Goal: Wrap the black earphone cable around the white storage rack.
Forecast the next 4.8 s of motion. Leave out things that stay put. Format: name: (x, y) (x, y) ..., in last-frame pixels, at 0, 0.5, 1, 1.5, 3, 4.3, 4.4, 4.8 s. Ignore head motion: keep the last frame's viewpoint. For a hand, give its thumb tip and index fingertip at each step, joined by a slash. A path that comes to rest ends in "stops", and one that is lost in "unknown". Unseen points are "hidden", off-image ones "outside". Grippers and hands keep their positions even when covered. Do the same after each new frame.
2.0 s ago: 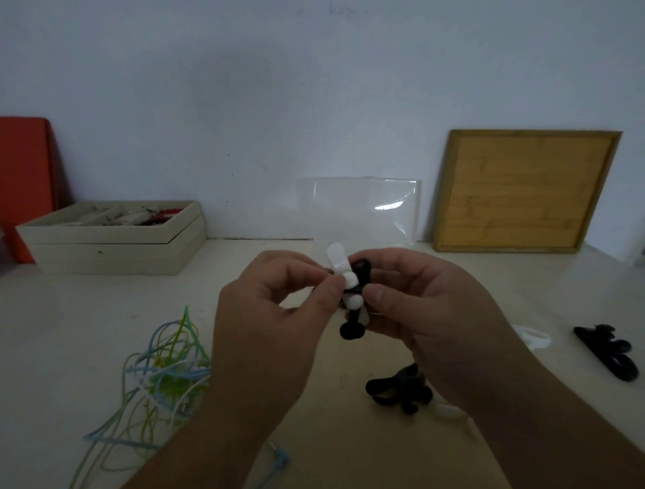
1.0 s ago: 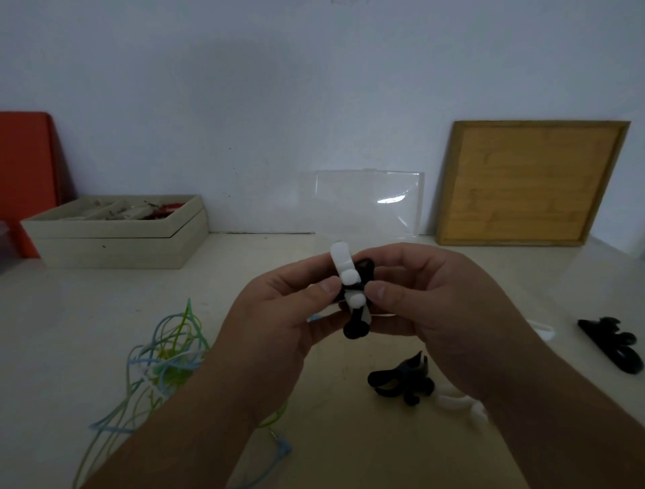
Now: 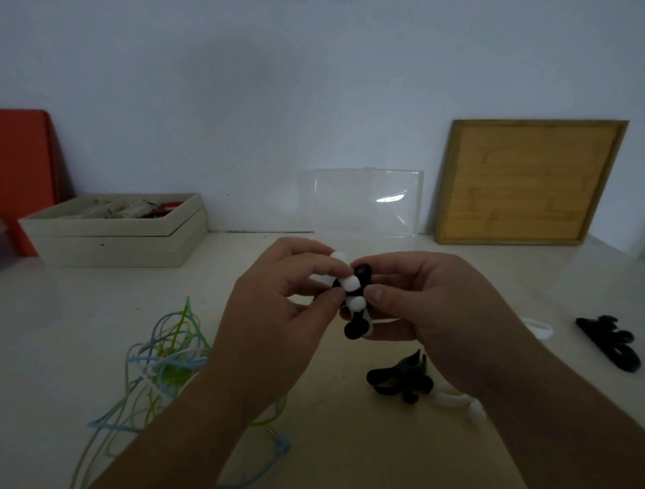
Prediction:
white rack wound with black earphones: (354, 294) (350, 301) (347, 305) (352, 292) (356, 281) (353, 294) (352, 295) (395, 243)
left hand: (347, 288)/(357, 276) (344, 298)/(345, 281) (335, 287)/(341, 285) (339, 290)/(342, 273) (382, 301)/(362, 272) (370, 312)/(358, 281) (356, 301)/(352, 276) (399, 229)/(383, 233)
right hand: (368, 292)/(350, 273) (364, 299)/(347, 274) (356, 307)/(343, 280) (364, 284)/(350, 274) (369, 277)/(349, 263) (360, 299)/(354, 286) (374, 289)/(363, 278) (456, 262)/(448, 251)

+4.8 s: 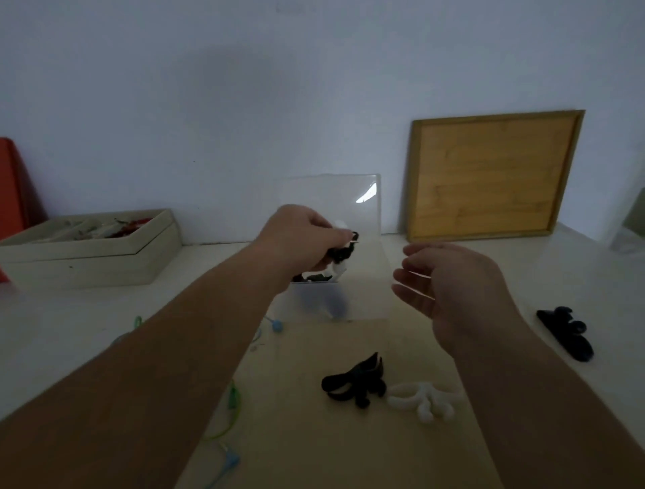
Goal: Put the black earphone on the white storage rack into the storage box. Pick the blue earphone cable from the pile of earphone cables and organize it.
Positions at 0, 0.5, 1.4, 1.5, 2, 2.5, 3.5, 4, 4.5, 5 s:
white rack wound with black earphones: (342, 249) (356, 278) (311, 279) stops
blue earphone cable: (231, 459) (231, 459) (231, 459) (231, 459) (194, 333) (178, 328) (233, 301) (273, 282) (308, 262) (348, 243)
tangle of green, yellow and white earphones: (224, 408) (224, 408) (162, 404) (157, 407) (165, 389) (157, 389) (160, 402) (188, 372) (173, 384) (196, 386)
left hand: (351, 234)/(338, 239) (338, 266)/(332, 259) (220, 327)/(217, 328) (219, 322)/(212, 333) (175, 365)/(177, 347) (169, 341)/(167, 318) (238, 313)/(219, 289) (183, 318)/(190, 301) (149, 341)/(172, 291) (218, 330)/(220, 345)
right hand: (407, 264)/(399, 253) (398, 267)/(390, 258) (210, 408)/(196, 362) (196, 424)/(197, 383) (276, 311)/(269, 308) (265, 355)/(271, 362) (235, 301)/(233, 316) (351, 251)/(359, 268) (422, 209)/(433, 246) (473, 188)/(466, 202)

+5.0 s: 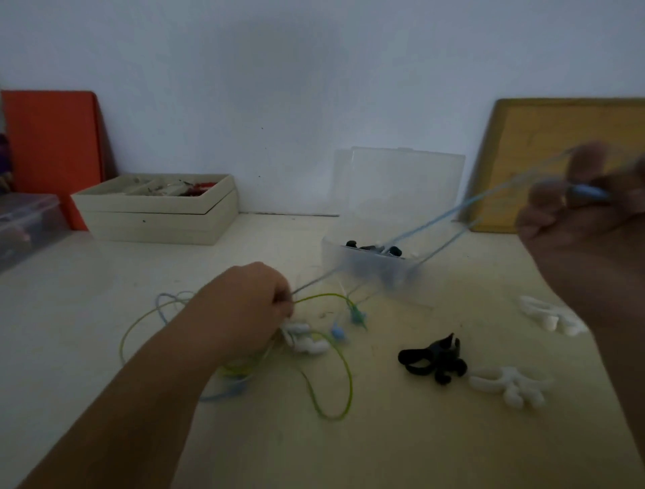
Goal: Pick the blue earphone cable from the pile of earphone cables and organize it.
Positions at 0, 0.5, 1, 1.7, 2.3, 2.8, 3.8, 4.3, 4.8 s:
blue earphone cable: (438, 219) (372, 277) (435, 237) (366, 335) (392, 258) (453, 199) (331, 297) (380, 283) (341, 301)
tangle of green, yellow and white earphones: (272, 343) (265, 339) (284, 340) (289, 337) (282, 327) (255, 330) (259, 351) (264, 331) (270, 334)
left hand: (295, 292)/(297, 307) (320, 240)/(310, 267) (314, 293)/(309, 296) (326, 307)/(324, 300) (289, 302)/(286, 293) (298, 277)/(223, 290) (330, 301)/(320, 273) (312, 303)/(298, 247) (304, 249)/(307, 279)
right hand: (602, 168)/(601, 181) (444, 256)/(431, 239) (528, 162)/(538, 183) (362, 260)/(354, 231) (426, 256)/(418, 270) (551, 194)/(556, 204) (312, 292)/(313, 292) (389, 244)/(378, 264) (349, 299)/(338, 316)

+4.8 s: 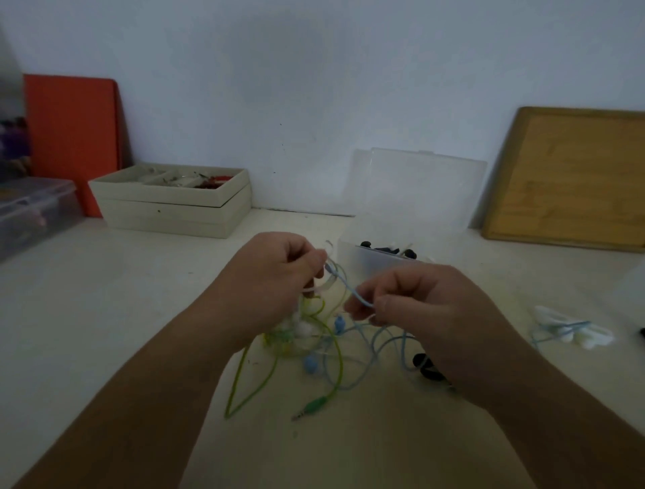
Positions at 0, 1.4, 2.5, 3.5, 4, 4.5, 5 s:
blue earphone cable: (363, 301) (393, 321) (373, 290) (475, 309) (481, 304) (476, 297) (467, 295)
tangle of green, yellow and white earphones: (290, 331) (259, 286) (257, 308) (253, 320) (254, 315) (235, 310) (235, 310)
left hand: (324, 247)/(326, 277) (360, 344)/(353, 342) (335, 256)/(332, 276) (299, 303)/(295, 287) (248, 274)/(277, 273) (325, 337)/(357, 258) (384, 316)/(385, 327)
right hand: (372, 300)/(361, 316) (404, 307)/(413, 324) (411, 365)/(398, 323) (390, 294)/(369, 290) (607, 189)/(610, 227) (544, 202)/(498, 205) (519, 209)/(500, 192)

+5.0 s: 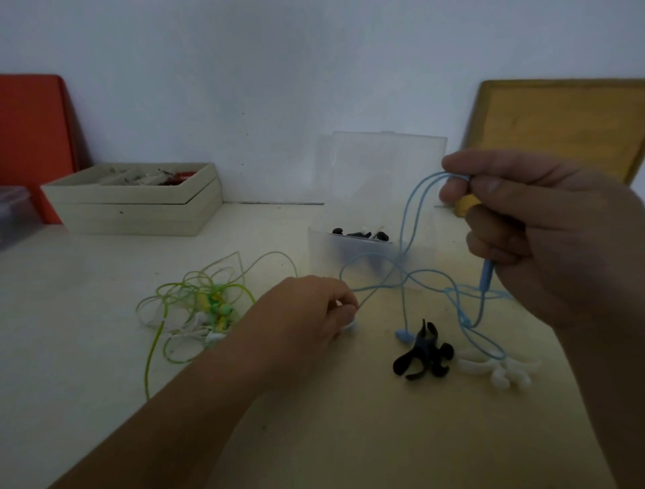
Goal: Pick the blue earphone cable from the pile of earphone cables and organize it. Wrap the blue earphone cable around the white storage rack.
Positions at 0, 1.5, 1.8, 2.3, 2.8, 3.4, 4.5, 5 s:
blue earphone cable: (428, 272) (442, 274) (461, 278) (538, 279) (611, 265) (575, 261) (400, 282) (398, 283)
white storage rack: (502, 370) (502, 370) (502, 370) (502, 370) (502, 370) (463, 335) (371, 243) (373, 235)
left hand: (353, 301)/(354, 312) (405, 297)/(384, 330) (383, 292)/(388, 302) (420, 356)/(418, 349) (515, 379)/(512, 330) (494, 347)/(498, 301) (358, 242)/(360, 211) (377, 233)/(374, 228)
right hand: (472, 182)/(449, 165) (491, 174)/(472, 159) (517, 182)/(485, 161) (620, 127)/(639, 105) outside outside/(636, 82) (396, 242)/(392, 234) (387, 251)/(386, 258)

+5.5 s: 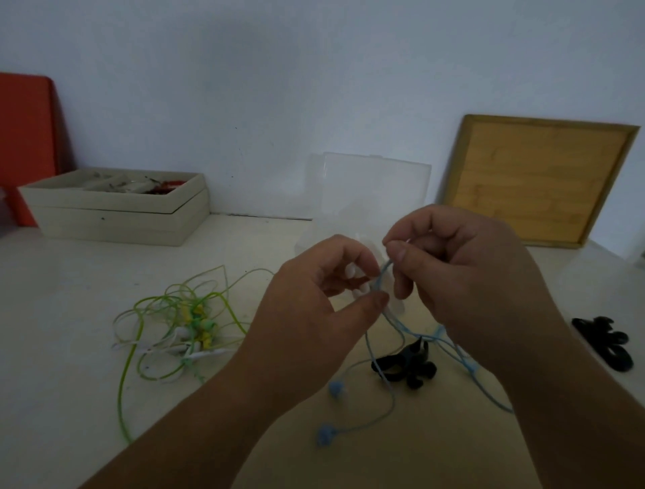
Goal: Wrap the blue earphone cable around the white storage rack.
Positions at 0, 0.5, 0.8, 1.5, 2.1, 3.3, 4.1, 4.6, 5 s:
blue earphone cable: (385, 302) (452, 281) (450, 283) (436, 320) (408, 312) (404, 299) (368, 281) (353, 284) (398, 304)
white storage rack: (379, 279) (398, 306) (392, 312) (385, 309) (372, 300) (363, 315) (361, 265) (339, 265) (377, 311)
left hand: (384, 295)/(379, 279) (387, 316)/(393, 303) (383, 321)/(386, 312) (368, 313)/(383, 312) (356, 306)/(372, 306) (349, 313)/(369, 317) (350, 266)/(354, 262) (329, 264)/(334, 256) (368, 306)/(378, 301)
right hand: (387, 240)/(383, 248) (525, 185)/(526, 183) (550, 180)/(554, 181) (475, 232)/(475, 232) (395, 296)/(405, 310) (407, 262)/(410, 274) (358, 272)/(362, 313) (349, 295)/(356, 322) (412, 231)/(408, 262)

